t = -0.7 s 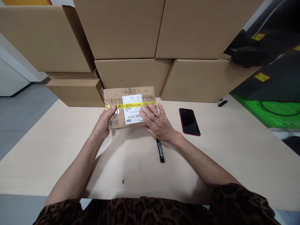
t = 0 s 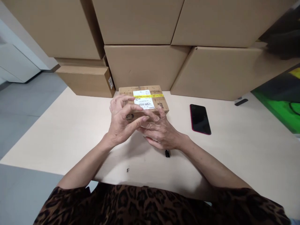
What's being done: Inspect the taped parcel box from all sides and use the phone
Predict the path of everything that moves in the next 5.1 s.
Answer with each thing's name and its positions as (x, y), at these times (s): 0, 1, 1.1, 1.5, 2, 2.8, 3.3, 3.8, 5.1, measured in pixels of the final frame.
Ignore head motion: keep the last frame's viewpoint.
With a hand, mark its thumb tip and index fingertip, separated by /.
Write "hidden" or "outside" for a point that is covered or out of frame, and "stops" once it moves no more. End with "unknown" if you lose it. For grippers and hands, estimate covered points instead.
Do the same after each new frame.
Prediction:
small cardboard parcel with yellow tape: (143, 103) (143, 103) (143, 103) (143, 103) (144, 93) (150, 111) (153, 103) (153, 99) (151, 99)
left hand: (146, 117)/(142, 111) (134, 104)/(133, 110) (128, 98)/(124, 104) (120, 96)/(116, 107) (123, 95)/(128, 96) (120, 93)/(132, 103) (127, 99)/(131, 97) (131, 101)/(132, 95) (125, 102)/(131, 87)
right hand: (146, 135)/(134, 129) (145, 134)/(134, 130) (146, 132)/(134, 128) (166, 102)/(170, 87) (173, 102)/(168, 84) (160, 128)/(181, 92) (163, 123)/(188, 83) (162, 121)/(178, 81) (180, 91)/(167, 92)

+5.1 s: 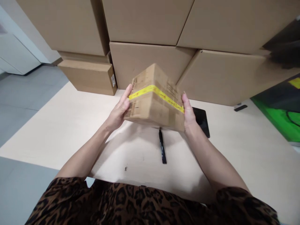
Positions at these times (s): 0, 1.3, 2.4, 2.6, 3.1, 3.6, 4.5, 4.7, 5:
small cardboard parcel with yellow tape: (155, 99) (150, 94) (149, 92) (153, 92) (149, 91) (163, 107) (162, 101) (162, 102) (157, 99)
black marker pen: (162, 147) (162, 147) (162, 147) (162, 147) (162, 147) (172, 150) (227, 137) (216, 127) (195, 136)
left hand: (128, 99)/(134, 86) (134, 109)/(132, 83) (141, 115)/(129, 87) (152, 131)/(134, 86) (142, 120)/(137, 99) (145, 128)/(144, 100) (144, 121)/(141, 88) (144, 123)/(142, 88) (141, 121)/(137, 87)
right hand: (182, 93)/(169, 93) (168, 101)/(162, 102) (184, 96)/(172, 99) (182, 96)/(175, 98) (164, 112)/(168, 110) (167, 144)/(159, 144) (188, 125)/(189, 123) (185, 114)/(186, 115) (177, 128)/(174, 126)

